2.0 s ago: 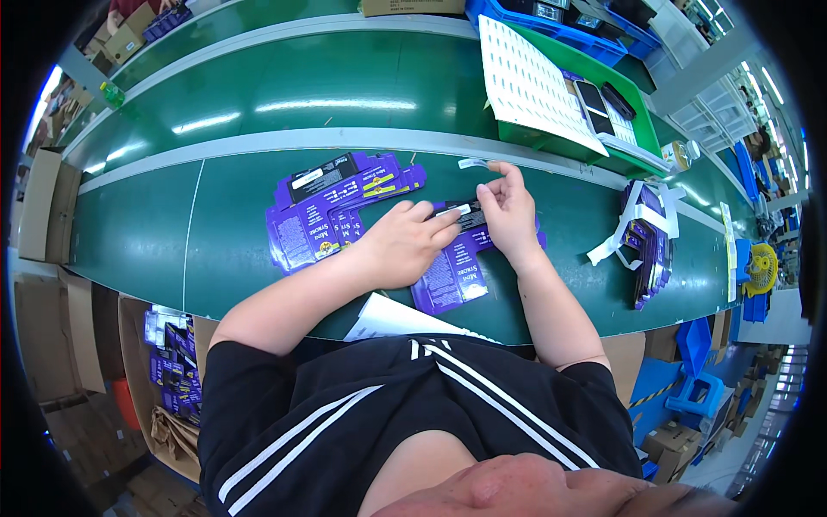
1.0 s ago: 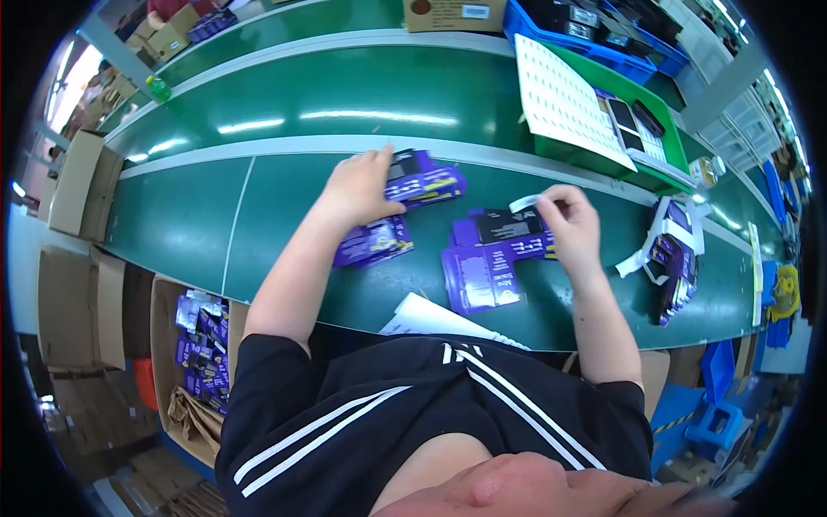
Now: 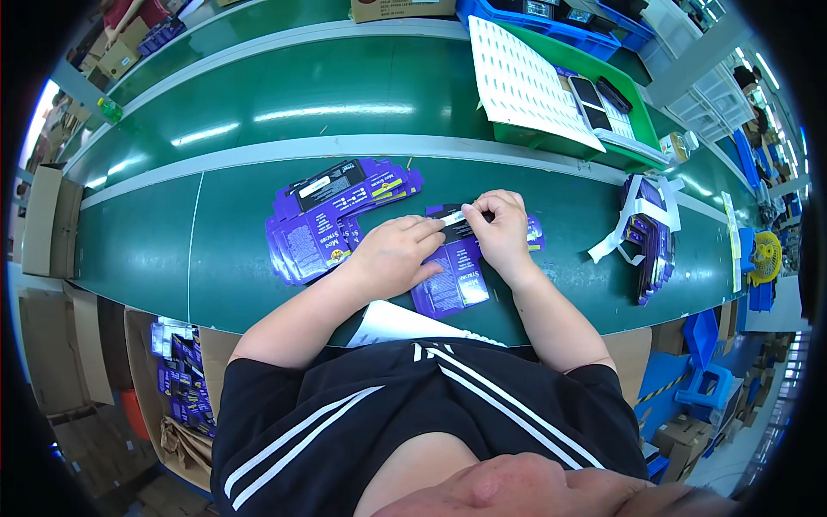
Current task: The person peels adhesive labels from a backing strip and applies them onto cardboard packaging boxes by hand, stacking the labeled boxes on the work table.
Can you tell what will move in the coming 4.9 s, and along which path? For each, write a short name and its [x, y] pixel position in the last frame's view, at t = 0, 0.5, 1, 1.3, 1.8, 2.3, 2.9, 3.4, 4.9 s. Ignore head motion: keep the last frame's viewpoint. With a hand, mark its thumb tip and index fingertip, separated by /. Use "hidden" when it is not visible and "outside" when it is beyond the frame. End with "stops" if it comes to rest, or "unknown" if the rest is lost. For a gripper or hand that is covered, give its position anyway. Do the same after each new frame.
flat purple carton: [461, 248] [470, 249] [466, 244] [453, 231] [324, 214] stops
white label backing sheet: [406, 327] [406, 327] [406, 327] [406, 327] [448, 336] [451, 337] [410, 329] stops
small white label: [452, 218] [460, 216] [458, 215] [404, 205] [302, 190] stops
small white label: hidden hidden hidden hidden hidden hidden [471, 176] [465, 184] [473, 147]
left hand: [437, 264]/[439, 238] [447, 257]/[460, 228] [437, 261]/[447, 226] [441, 235]/[447, 164] [429, 333]/[435, 295] [433, 329]/[426, 320] [438, 281]/[445, 252] [438, 284]/[442, 256] [463, 255]/[463, 193]
right hand: [467, 209]/[473, 218] [479, 207]/[479, 207] [510, 247]/[493, 190] [478, 236]/[468, 175] [483, 348]/[475, 326] [477, 355]/[474, 355] [474, 210]/[488, 179] [471, 213]/[482, 187] [495, 246]/[479, 177]

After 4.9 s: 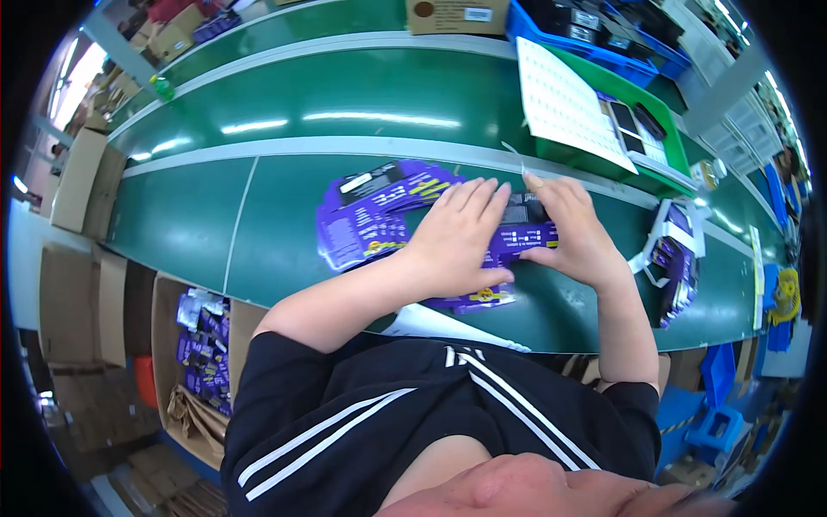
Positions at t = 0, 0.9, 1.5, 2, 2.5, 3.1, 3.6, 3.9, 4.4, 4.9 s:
flat purple carton: [498, 240] [371, 208] [371, 208] [371, 208] [371, 208] [371, 208] [371, 208] [371, 208] [371, 208] hidden
flat purple carton: hidden [497, 256] [497, 256] [497, 256] [497, 256] [497, 256] [503, 255] [499, 252] [435, 195] [368, 202]
white label backing sheet: [439, 327] [439, 327] [439, 327] [439, 327] [439, 327] [439, 327] [439, 327] [439, 327] [439, 327] [482, 336]
small white label: [514, 156] [540, 180] [519, 211] [491, 230] [490, 229] [493, 228] [494, 227] [493, 228] [424, 204] [346, 181]
left hand: [498, 256]/[503, 197] [483, 487]/[488, 505] [497, 305]/[521, 292] [472, 267]/[477, 246] [473, 267]/[478, 246] [472, 264]/[484, 242] [480, 259]/[496, 241] [472, 258]/[472, 252] [454, 214]/[447, 148] [463, 325]/[466, 303]
right hand: [528, 251]/[518, 184] [529, 236]/[540, 193] [532, 212]/[533, 206] [506, 218]/[511, 230] [505, 220]/[509, 232] [505, 223]/[510, 229] [525, 236]/[525, 215] [538, 264]/[522, 216] [533, 276]/[541, 230] [516, 336]/[511, 323]

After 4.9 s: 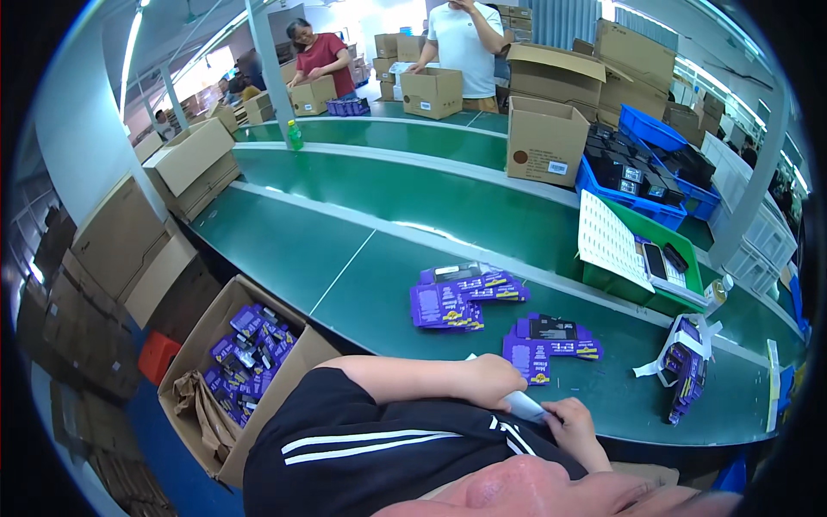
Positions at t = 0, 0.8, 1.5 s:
left hand: [505, 399]/[512, 383] [490, 394]/[493, 384] [497, 396]/[494, 391]
right hand: [544, 420]/[543, 407] [537, 402]/[537, 385] [532, 413]/[534, 409]

